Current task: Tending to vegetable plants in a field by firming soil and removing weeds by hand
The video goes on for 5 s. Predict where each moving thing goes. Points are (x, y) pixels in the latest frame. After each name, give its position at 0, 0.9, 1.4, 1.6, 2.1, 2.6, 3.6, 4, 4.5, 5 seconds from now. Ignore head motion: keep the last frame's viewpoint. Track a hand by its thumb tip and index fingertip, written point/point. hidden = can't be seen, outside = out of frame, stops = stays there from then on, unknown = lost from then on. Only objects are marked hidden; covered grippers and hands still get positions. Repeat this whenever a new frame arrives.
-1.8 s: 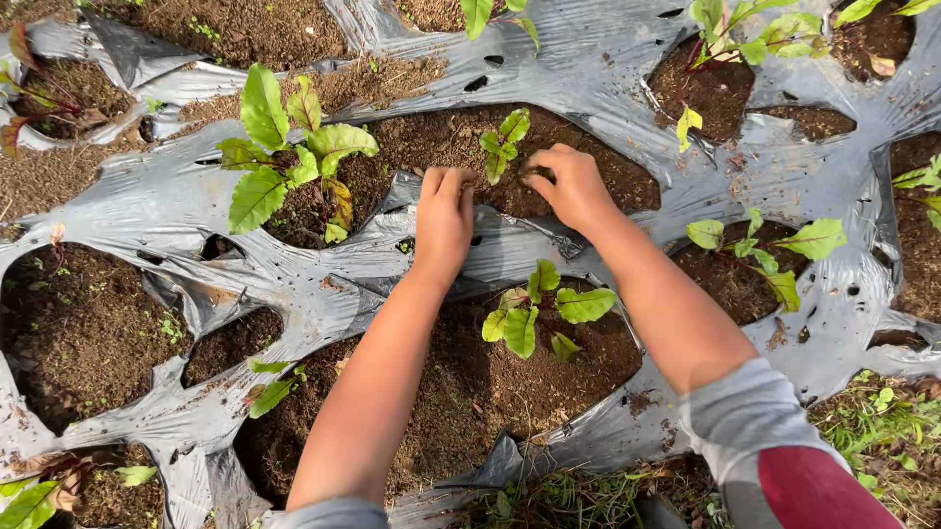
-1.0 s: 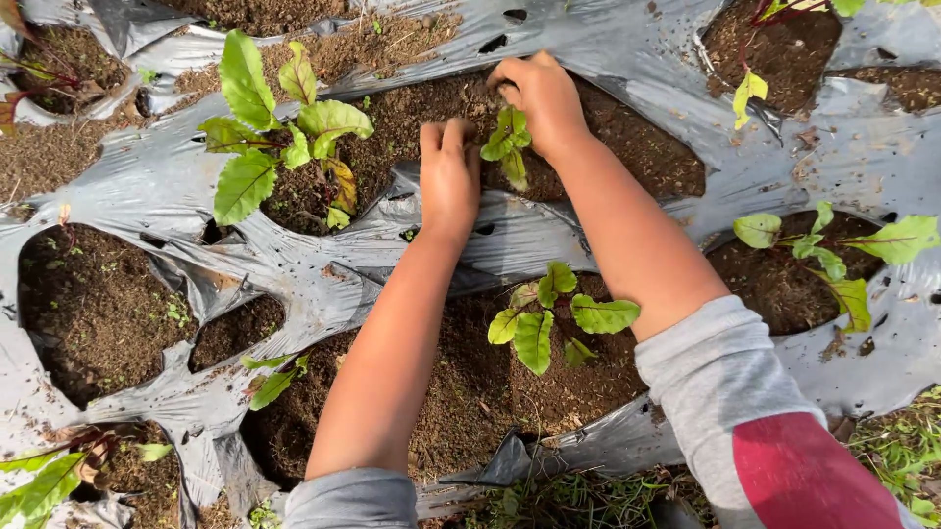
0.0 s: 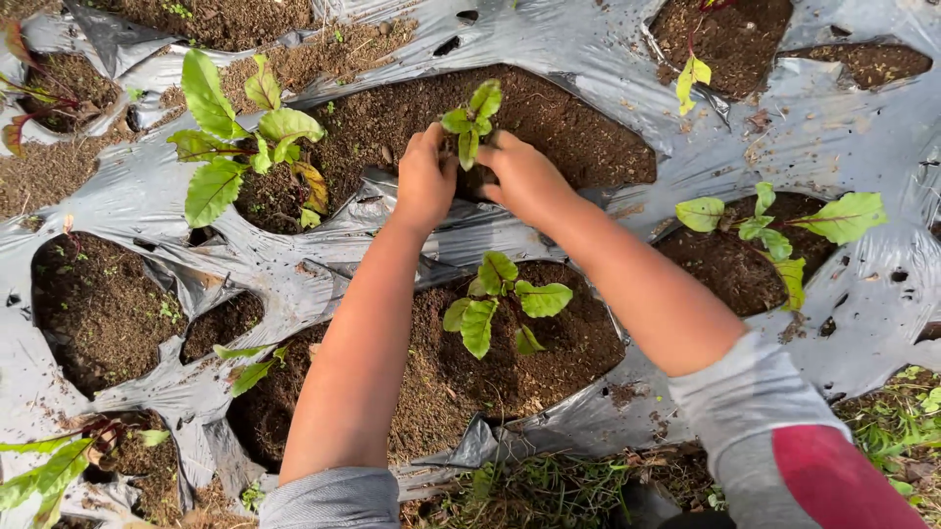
left hand: (454, 161)/(447, 136) (438, 271)/(446, 238) (395, 350)/(396, 337) (375, 390)/(380, 378) (319, 379)/(301, 341) (302, 339)/(307, 306) (326, 347)/(339, 312) (289, 374)/(302, 339) (286, 381)/(297, 341) (289, 392)/(308, 341)
right hand: (481, 187)/(469, 151) (571, 186)/(568, 181) (641, 387)/(622, 382) (476, 410)/(462, 353) (401, 339)/(392, 304) (344, 321)/(350, 317) (403, 388)/(406, 338) (357, 421)/(358, 378) (311, 443)/(337, 382) (300, 376)/(329, 342)

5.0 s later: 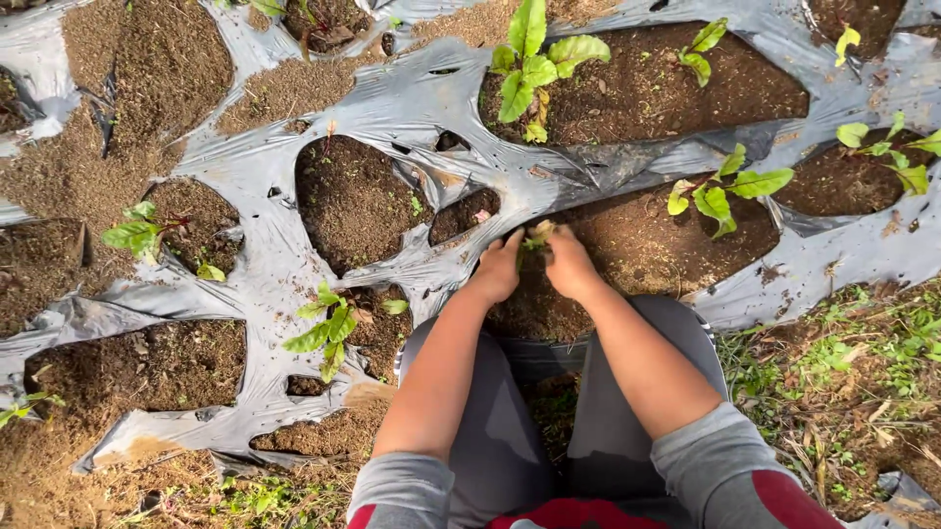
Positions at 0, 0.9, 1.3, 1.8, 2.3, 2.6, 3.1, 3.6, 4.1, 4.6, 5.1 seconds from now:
withered yellow-brown leaf: (541, 106) (541, 106) (541, 106) (542, 109) (549, 84) (552, 69) (558, 45) hidden hidden hidden hidden
left hand: (503, 269)/(514, 231) (435, 191)/(428, 188) (497, 144)/(495, 135) (526, 146)/(507, 134) (521, 156)/(516, 143) (526, 141)/(513, 126) (510, 139)/(510, 131) (485, 111)/(483, 98) (498, 144)/(502, 127) (492, 120)/(487, 105) (504, 127)/(503, 122)
right hand: (548, 242)/(556, 223) (548, 154)/(545, 149) (549, 134)/(553, 120) (563, 119)/(565, 109) (569, 129)/(566, 120) (543, 132)/(549, 116) (587, 104)/(580, 104) (536, 118)/(546, 121) (537, 133)/(534, 120) (531, 150)/(532, 141) (556, 128)/(559, 130)

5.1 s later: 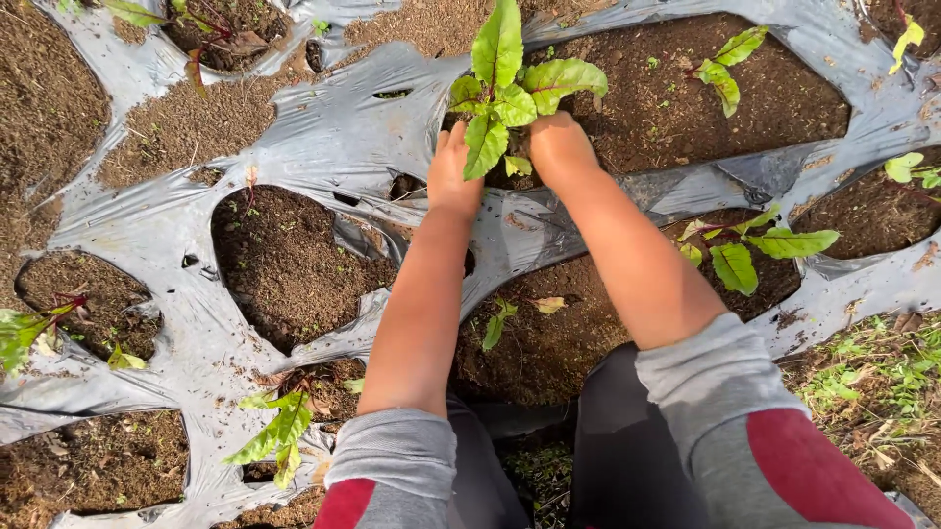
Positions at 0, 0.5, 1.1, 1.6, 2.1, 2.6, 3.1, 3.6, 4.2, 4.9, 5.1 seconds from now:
bunch of pulled weeds with soil: hidden (565, 136) (582, 169) (682, 223) (534, 194) (542, 134) hidden hidden (527, 111) (503, 147) (502, 151)
left hand: (475, 155)/(473, 147) (501, 173)/(498, 160) (523, 191)/(496, 172) (532, 178)/(521, 154) (493, 182)/(486, 172) (437, 168)/(441, 158) (447, 142)/(448, 119) (456, 143)/(455, 133) (455, 122)/(451, 118) (467, 136)/(454, 131) (479, 149)/(467, 143)
right hand: (539, 153)/(543, 154) (567, 140)/(560, 143) (586, 182)/(585, 151) (646, 222)/(650, 204) (557, 171)/(544, 157) (541, 144)/(535, 136) (536, 72)/(540, 75) (532, 85)/(533, 85) (530, 95)/(527, 91) (501, 141)/(500, 138) (507, 134)/(497, 127)

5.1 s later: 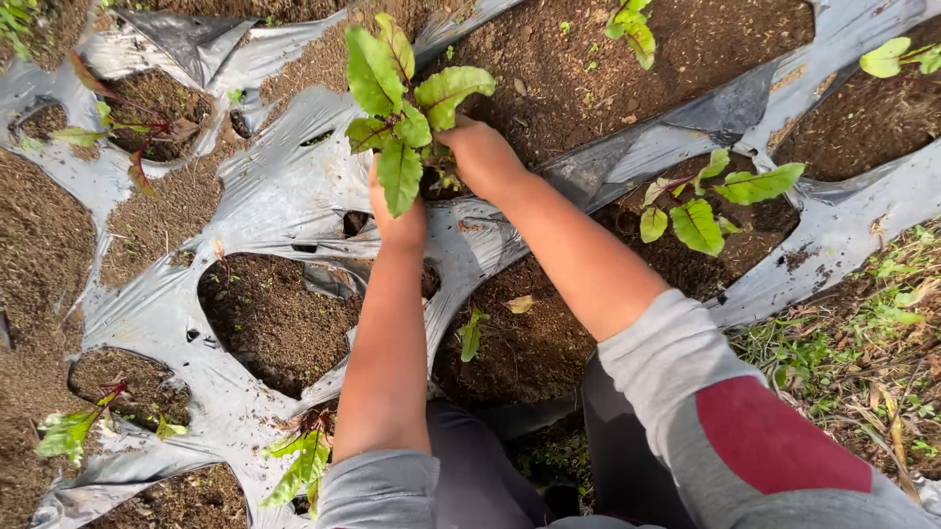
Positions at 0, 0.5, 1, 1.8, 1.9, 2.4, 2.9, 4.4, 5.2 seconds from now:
bunch of pulled weeds with soil: (441, 162) (535, 176) (915, 368) hidden hidden hidden hidden hidden hidden
left hand: (426, 162)/(413, 159) (535, 195)/(534, 181) (862, 428)/(899, 392) (475, 293)/(475, 273) (463, 296)/(461, 276) (430, 222)/(415, 191) (432, 179)/(399, 130) (438, 172)/(439, 142) (370, 263)/(386, 250)
right hand: (440, 144)/(429, 139) (550, 183)/(538, 158) outside/(932, 381) (537, 181)/(527, 139) (530, 156)/(510, 131) (500, 90)/(501, 52) (481, 78)/(488, 87) (469, 206)/(479, 161) (410, 315)/(401, 319)

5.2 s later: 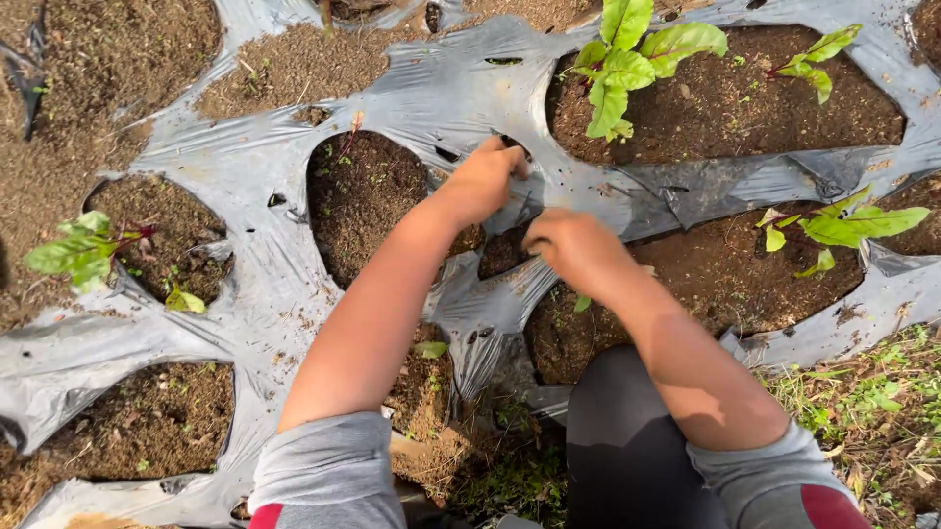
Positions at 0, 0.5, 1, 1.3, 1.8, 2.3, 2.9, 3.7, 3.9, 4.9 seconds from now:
left hand: (499, 183)/(520, 177) (529, 286)/(536, 286) (569, 288)/(567, 277) (569, 273)/(565, 270) (572, 317)/(586, 303) (591, 336)/(602, 321) (597, 371)/(607, 356) (590, 358)/(589, 334) (568, 320)/(568, 271) (532, 296)/(540, 295)
right hand: (542, 237)/(527, 240) (569, 268)/(558, 268) (623, 312)/(625, 307) (608, 308)/(604, 299) (610, 334)/(603, 314) (645, 341)/(638, 326) (625, 377)/(617, 364) (654, 339)/(654, 300) (664, 307)/(672, 269) (568, 332)/(549, 328)

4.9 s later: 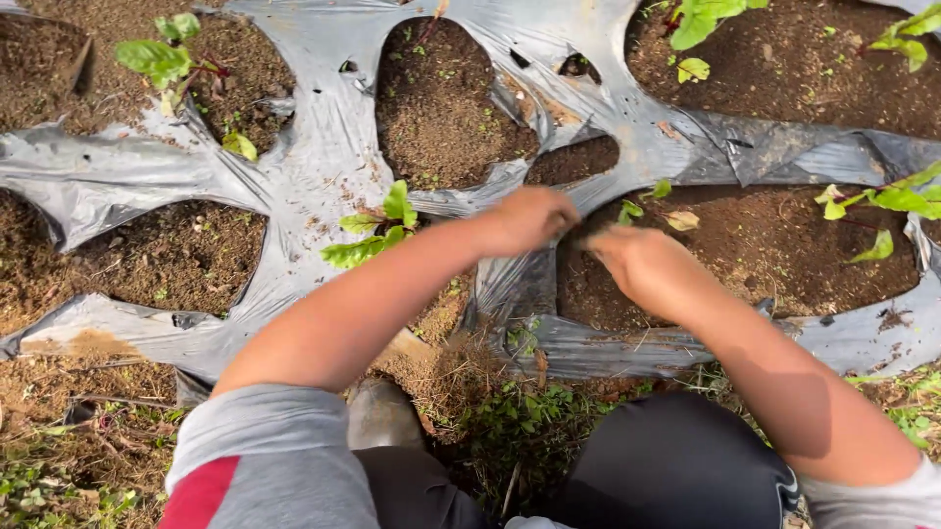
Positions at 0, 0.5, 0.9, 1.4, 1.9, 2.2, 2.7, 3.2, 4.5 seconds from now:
tiny green weed sprigs: hidden hidden hidden hidden (446, 71) (432, 62) (451, 54) (412, 52) hidden
left hand: (563, 226)/(571, 229) (398, 155)/(405, 143) (424, 199)/(442, 187) (399, 115)/(398, 108) (407, 126)/(407, 114) (410, 111)/(411, 105) (419, 56)/(417, 41) (384, 63)/(384, 55) (411, 184)/(411, 164)
right hand: (597, 251)/(576, 249) (438, 186)/(427, 178) (486, 138)/(478, 114) (472, 125)/(470, 111) (450, 85)/(443, 57) (433, 67)/(427, 58) (455, 58)/(448, 47) (412, 61)/(406, 37) (427, 160)/(422, 145)

